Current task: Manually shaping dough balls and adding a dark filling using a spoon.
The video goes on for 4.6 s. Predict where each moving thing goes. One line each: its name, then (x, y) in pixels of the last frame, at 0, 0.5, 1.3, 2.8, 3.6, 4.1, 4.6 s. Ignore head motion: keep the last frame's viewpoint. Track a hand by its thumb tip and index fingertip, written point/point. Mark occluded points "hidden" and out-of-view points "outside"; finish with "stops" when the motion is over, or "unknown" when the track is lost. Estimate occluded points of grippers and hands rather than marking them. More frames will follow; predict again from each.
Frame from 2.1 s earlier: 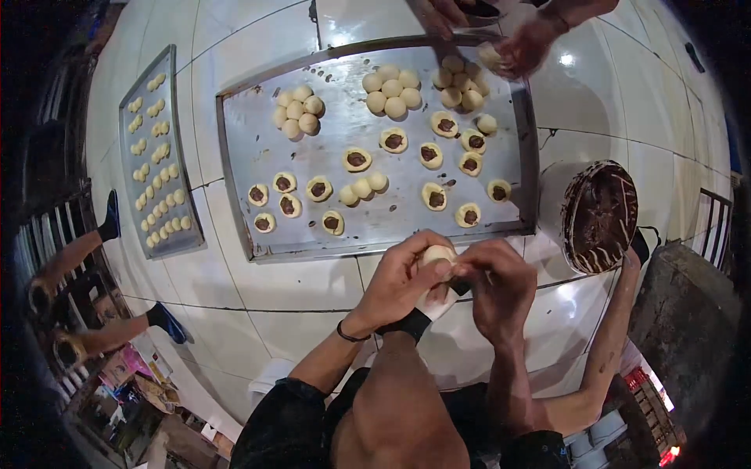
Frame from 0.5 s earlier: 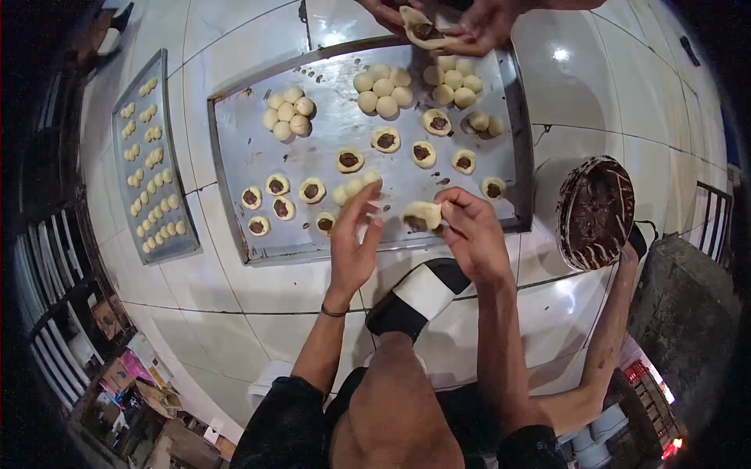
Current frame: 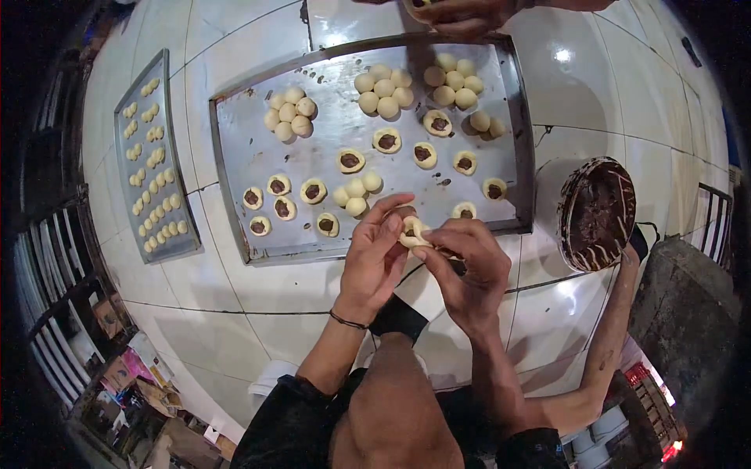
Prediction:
chocolate-filled dough piece: (414, 232) (412, 244) (444, 256) (404, 241) (341, 181) stops
chocolate-filled dough piece: (350, 161) (350, 161) (350, 161) (350, 161) (350, 161) (386, 179) (429, 219)
left hand: (398, 236)/(403, 197) (403, 228)/(393, 195) (441, 276)/(429, 198) (401, 246)/(413, 222) (333, 172)/(338, 166) (359, 169)/(368, 158) (422, 227)/(427, 196)
right hand: (423, 261)/(428, 235) (416, 269)/(420, 254) (440, 270)/(446, 255) (437, 266)/(440, 239) (470, 259)/(464, 238) (456, 243)/(459, 209) (431, 246)/(438, 208)

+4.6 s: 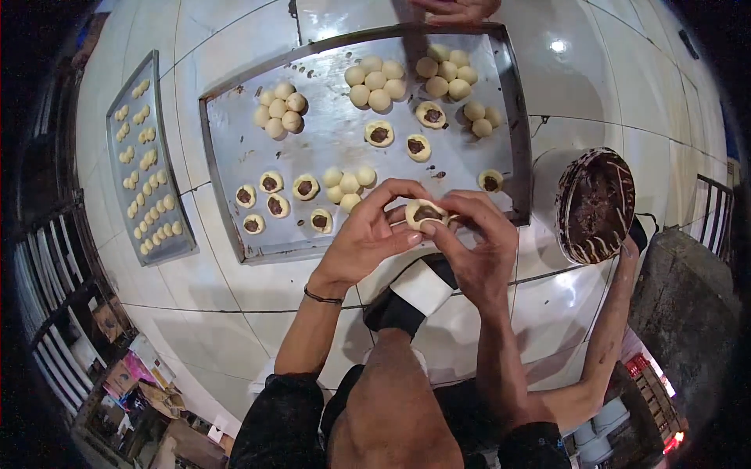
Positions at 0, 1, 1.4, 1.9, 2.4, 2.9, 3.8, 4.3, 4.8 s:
chocolate-filled dough piece: (426, 215) (421, 240) (413, 258) (408, 244) (411, 246) (399, 209) (348, 164) stops
chocolate-filled dough piece: (459, 209) (459, 209) (459, 209) (459, 209) (459, 209) (459, 209) (448, 211) (418, 214) (432, 238)
left hand: (418, 222)/(423, 190) (415, 238)/(431, 212) (371, 244)/(411, 196) (419, 252)/(421, 210) (405, 233)/(425, 231) (396, 222)/(407, 196) (384, 199)/(394, 166) (415, 229)/(422, 190) (425, 232)/(436, 201)
right hand: (428, 242)/(436, 203) (422, 263)/(429, 245) (419, 275)/(426, 262) (420, 266)/(421, 244) (419, 267)/(417, 246) (429, 245)/(435, 206) (459, 216)/(452, 203) (429, 235)/(435, 208) (435, 247)/(445, 233)

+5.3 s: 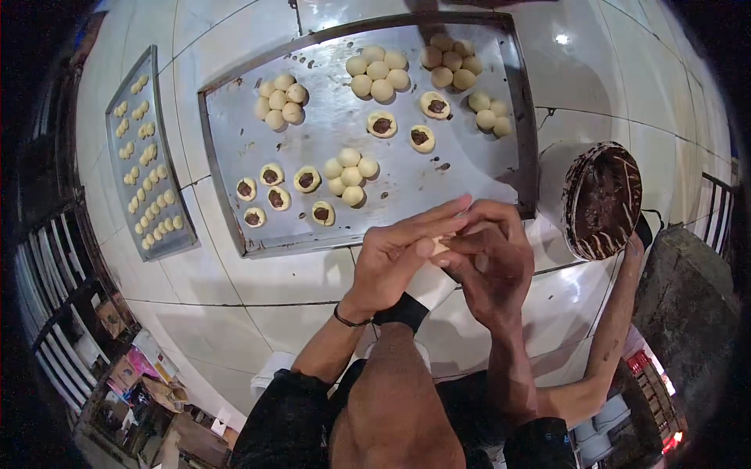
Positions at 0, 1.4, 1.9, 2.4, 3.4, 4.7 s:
chocolate-filled dough piece: (439, 246) (379, 207) (368, 187) stops
chocolate-filled dough piece: (323, 213) (323, 213) (323, 213) (332, 214) (409, 216) (452, 231)
left hand: (436, 253)/(456, 217) (362, 231)/(345, 200) (307, 220)/(311, 211) (318, 210)/(325, 198) (394, 219)/(384, 178) (439, 242)/(454, 206)
right hand: (439, 258)/(446, 244) (388, 213)/(390, 199) (375, 187)/(384, 180) (395, 222)/(397, 192) (417, 245)/(424, 222) (453, 252)/(456, 238)

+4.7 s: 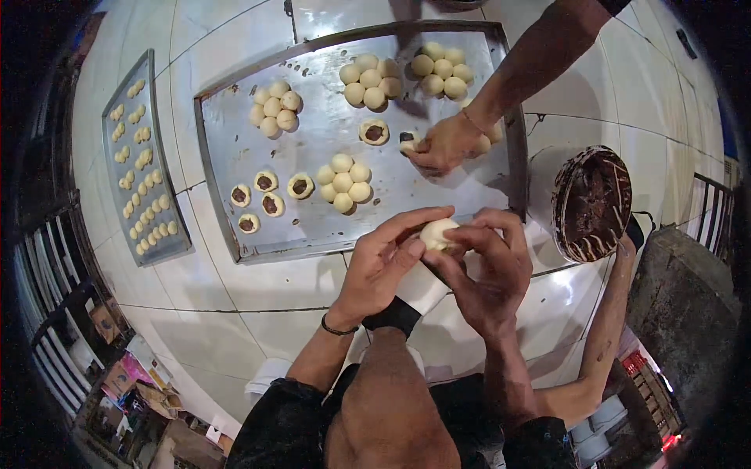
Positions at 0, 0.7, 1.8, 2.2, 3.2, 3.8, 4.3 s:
chocolate-filled dough piece: (439, 236) (409, 255) (457, 120) stops
chocolate-filled dough piece: (373, 132) (373, 132) (373, 132) (373, 132) (423, 197) (434, 208) (437, 233)
left hand: (427, 247)/(442, 212) (410, 254)/(424, 250) (461, 128)/(455, 114) (459, 126)/(457, 111) (398, 195)/(409, 166) (424, 198)/(411, 159) (428, 223)/(412, 163)
right hand: (441, 257)/(444, 242) (421, 267)/(419, 255) (486, 222)/(482, 206) (488, 213)/(483, 198) (442, 215)/(450, 164) (437, 244)/(449, 215) (441, 254)/(452, 230)

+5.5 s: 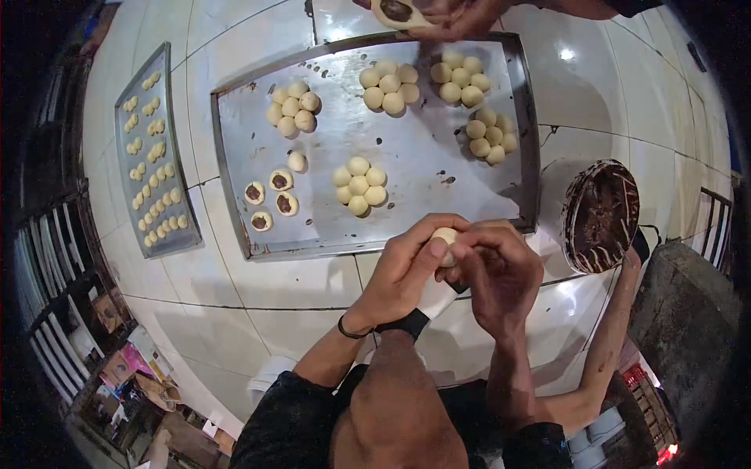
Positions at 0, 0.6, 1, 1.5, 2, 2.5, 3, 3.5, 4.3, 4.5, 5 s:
chocolate-filled dough piece: (445, 245) (416, 214) (301, 181) (313, 172) stops
chocolate-filled dough piece: (280, 181) (280, 181) (282, 180) (284, 180) (316, 172) (439, 224) (436, 225) (446, 231) (433, 240) (439, 252) (443, 251)
left hand: (450, 243)/(465, 228) (415, 238)/(424, 206) (310, 180)/(280, 156) (274, 166)/(268, 163) (291, 160)/(314, 162) (423, 237)/(433, 209) (422, 228)/(428, 202) (431, 221)/(445, 200) (430, 241)/(445, 218) (431, 258)/(453, 225) (429, 244)/(457, 206)
right hand: (452, 255)/(460, 235) (437, 249)/(446, 213) (447, 261)/(452, 226) (465, 256)/(462, 234) (464, 249)/(463, 222) (435, 254)/(441, 209) (434, 256)/(447, 227) (439, 255)/(452, 230) (440, 266)/(447, 257) (444, 263)/(451, 255) (450, 265)/(457, 256)

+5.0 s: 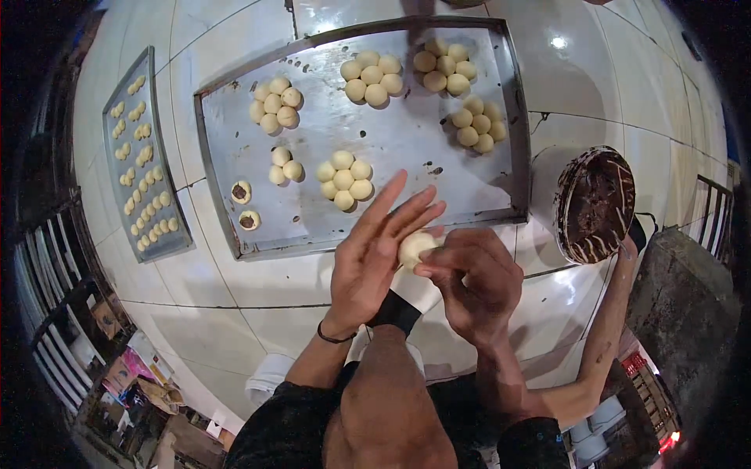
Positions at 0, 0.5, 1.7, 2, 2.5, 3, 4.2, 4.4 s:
chocolate-filled dough piece: (417, 250) (408, 232) (360, 211) (279, 202) (287, 186) stops
chocolate-filled dough piece: (241, 191) (241, 191) (241, 191) (241, 191) (241, 191) (230, 193) (399, 235) (414, 253)
left hand: (399, 245)/(429, 202) (404, 242)/(416, 213) (357, 224)/(365, 193) (284, 200)/(262, 183) (230, 209)/(220, 201) (220, 206)/(224, 201) (389, 227)/(382, 193) (403, 249)/(390, 187)
right hand: (425, 265)/(431, 256) (421, 254)/(422, 242) (403, 253)/(412, 206) (426, 249)/(427, 215) (447, 247)/(442, 219) (458, 244)/(452, 219) (406, 273)/(414, 246) (422, 271)/(430, 245)

